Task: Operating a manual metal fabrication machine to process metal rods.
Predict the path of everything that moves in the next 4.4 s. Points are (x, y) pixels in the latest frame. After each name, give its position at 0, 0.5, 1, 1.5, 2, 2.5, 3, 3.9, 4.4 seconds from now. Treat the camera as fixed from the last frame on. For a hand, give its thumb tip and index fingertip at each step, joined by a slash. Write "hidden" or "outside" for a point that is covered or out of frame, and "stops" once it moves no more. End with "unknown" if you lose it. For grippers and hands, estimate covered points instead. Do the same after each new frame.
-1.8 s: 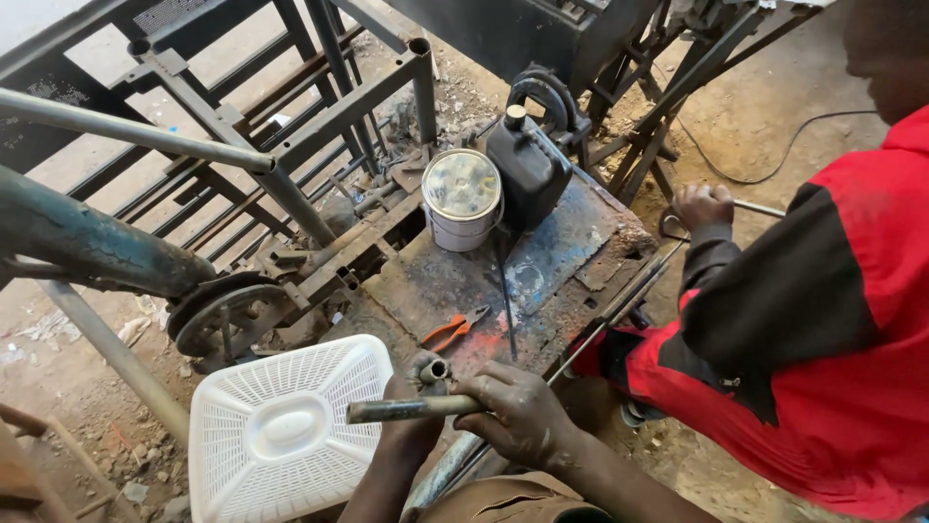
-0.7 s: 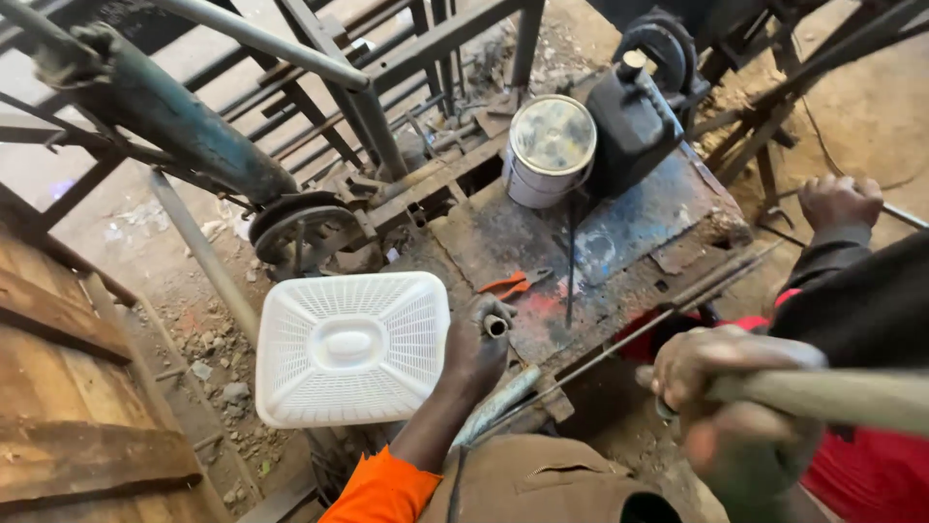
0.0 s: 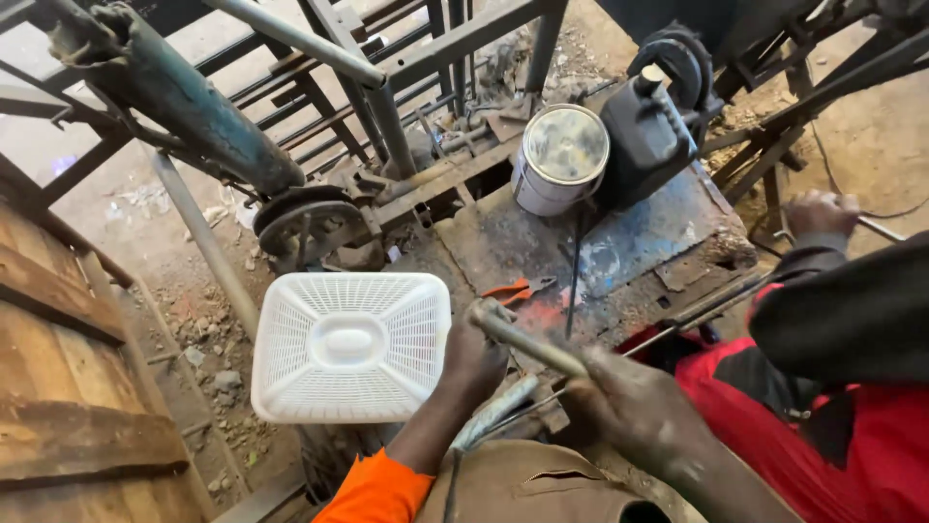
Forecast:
short narrow metal pipe: (492, 334) (498, 314) (517, 305) (513, 303) (506, 304) (503, 310) (496, 328) (507, 304) (503, 304)
short thicker metal pipe: (540, 349) (775, 411) (818, 413) (597, 298) (814, 396) (843, 370) (585, 302) (842, 421) (828, 427)
left hand: (493, 333)/(504, 330) (495, 321)/(506, 306) (532, 319)/(515, 306) (531, 313)/(513, 312) (529, 318)/(526, 298) (530, 312)/(524, 289) (515, 315)/(511, 312) (527, 318)/(517, 318) (520, 319)/(519, 306)
right hand: (596, 385)/(585, 365) (662, 406)/(651, 368) (726, 397)/(738, 352) (602, 342)/(601, 328) (750, 402)/(720, 361) (748, 349)/(719, 358) (583, 353)/(588, 342) (731, 391)/(746, 382) (798, 447)/(754, 389)

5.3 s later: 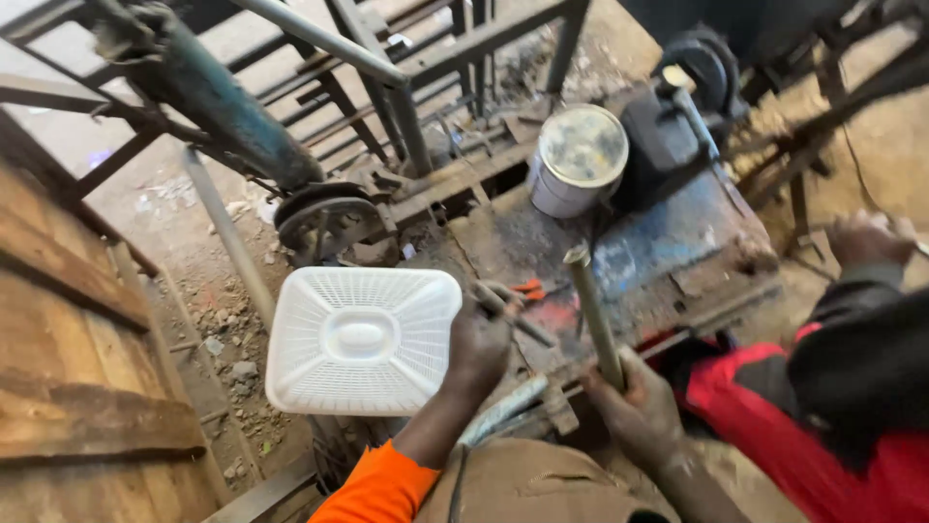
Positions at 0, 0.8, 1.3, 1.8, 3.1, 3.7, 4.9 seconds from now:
short narrow metal pipe: (514, 318) (552, 327) (560, 297) (560, 289) (516, 322) (527, 355) (534, 340)
short thicker metal pipe: (598, 327) (590, 321) (718, 306) (615, 362) (699, 342) (751, 345) (641, 323)
left hand: (514, 304)/(509, 306) (537, 351)/(518, 299) (549, 326)/(538, 328) (544, 331)/(531, 337) (530, 343)/(531, 333) (529, 346)/(531, 351) (532, 339)/(533, 333)
right hand: (584, 376)/(593, 384) (625, 352)/(621, 334) (675, 354)/(675, 336) (620, 408)/(625, 387) (713, 397)/(689, 376) (720, 410)/(679, 378) (661, 443)/(639, 435)

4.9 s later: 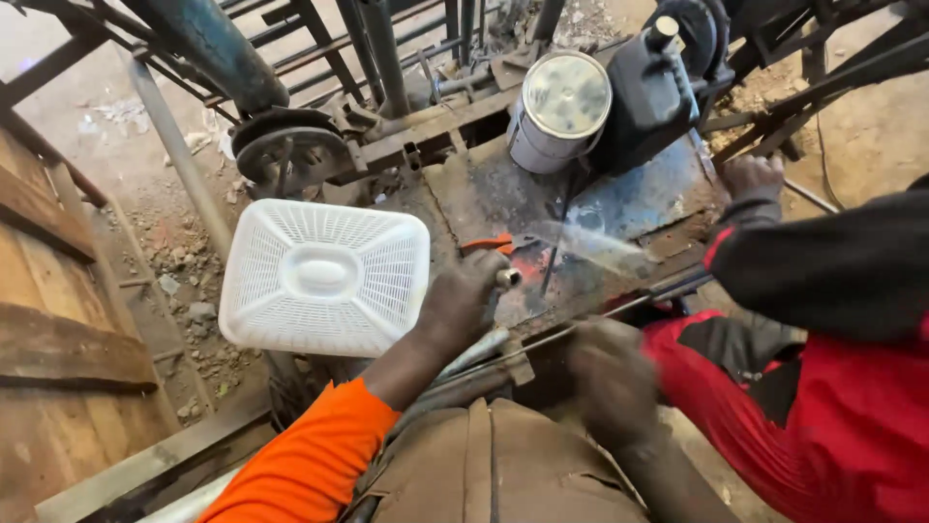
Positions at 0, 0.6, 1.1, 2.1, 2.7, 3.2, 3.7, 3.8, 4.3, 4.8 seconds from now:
short narrow metal pipe: (504, 279) (500, 272) (465, 294) (511, 302) (511, 284) (504, 245) (503, 263) (497, 267) (497, 291) (551, 281)
short thicker metal pipe: (610, 269) (541, 290) (560, 308) (527, 294) (529, 281) (583, 260) (533, 284) (525, 282) (514, 297) (559, 283)
left hand: (502, 278)/(504, 272) (505, 284)/(507, 268) (503, 290)/(505, 270) (514, 249)/(508, 242) (529, 259)/(517, 250) (530, 258)/(529, 242) (512, 249)/(514, 235) (503, 247)/(505, 236) (500, 270)/(494, 269) (491, 303)/(480, 267)
right hand: (613, 380)/(593, 375) (564, 323)/(540, 323) (573, 314)/(560, 355) (544, 325)/(536, 294) (543, 319)/(534, 299) (593, 309)/(592, 287) (538, 320)/(549, 296) (532, 318)/(538, 297) (507, 351)/(514, 312) (541, 326)/(550, 306)

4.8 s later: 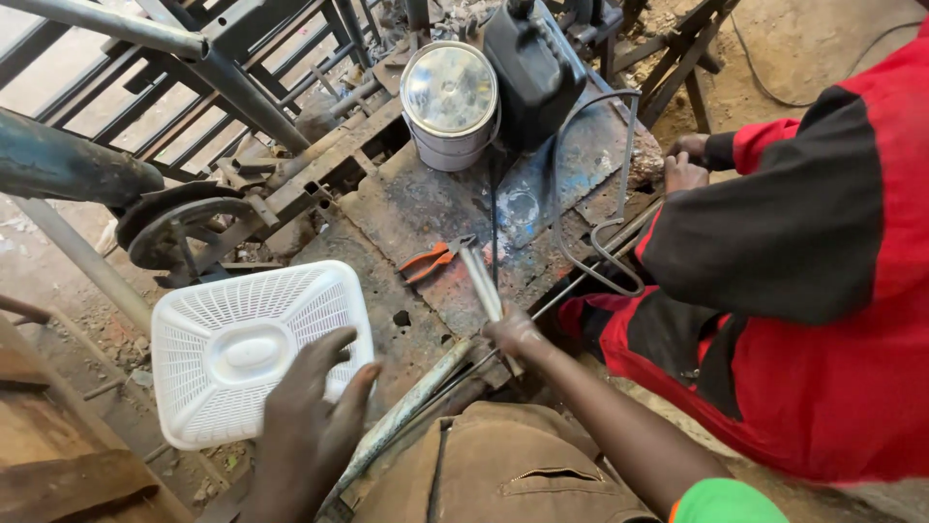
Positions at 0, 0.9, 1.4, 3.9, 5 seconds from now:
short narrow metal pipe: (480, 286) (483, 224) (495, 242) stops
short thicker metal pipe: (491, 285) (493, 221) (506, 239) stops
left hand: (376, 369)/(361, 328) (316, 424)/(301, 399) (309, 422)/(292, 395) (310, 420)/(292, 460) (290, 432)/(299, 456)
right hand: (485, 333)/(492, 308) (501, 262)/(505, 236) (515, 336)/(521, 308) (620, 294)/(611, 263) (550, 222)/(551, 227)

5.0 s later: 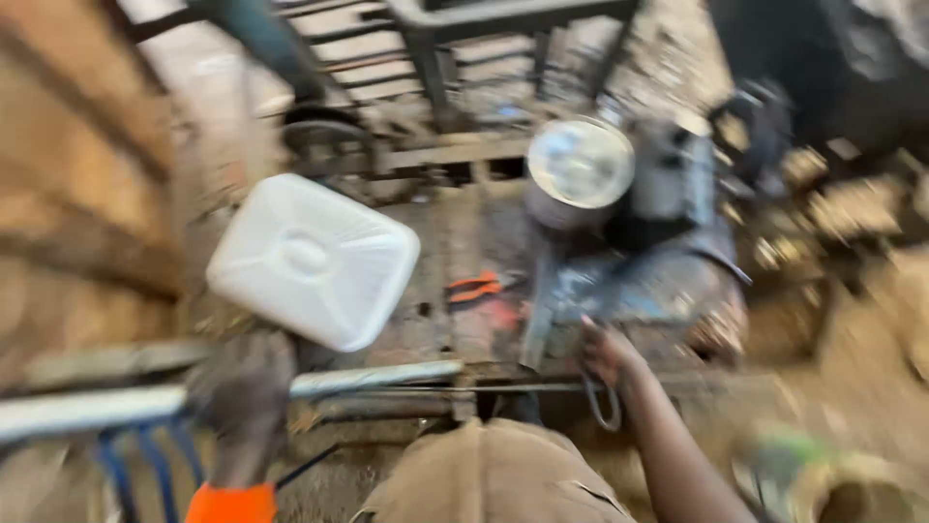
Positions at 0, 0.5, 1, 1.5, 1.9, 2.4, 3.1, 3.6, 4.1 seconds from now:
bent metal rod: (607, 298) (525, 353) (428, 418) (313, 495) (256, 506) (303, 440) hidden hidden hidden
left hand: (273, 337)/(265, 358) (292, 398)/(279, 394) (376, 442)/(391, 453) outside (224, 508)/(241, 508) (319, 455)/(324, 459) (437, 432)/(438, 422) (546, 398)/(537, 384) (609, 406)/(575, 384)

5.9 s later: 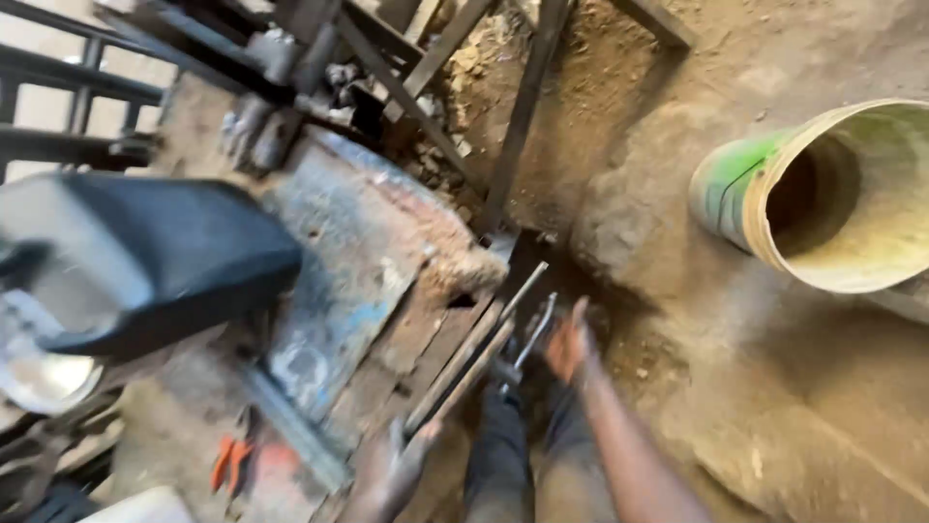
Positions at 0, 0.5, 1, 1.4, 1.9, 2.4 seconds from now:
metal vise handle: (534, 333) (565, 305) (550, 325) (557, 332) (499, 411) (444, 486)
right hand: (584, 304)/(541, 310) (631, 273)/(601, 257) (604, 284)/(552, 285) (607, 279)/(567, 291) (543, 376)/(537, 374) (496, 485)/(462, 455)

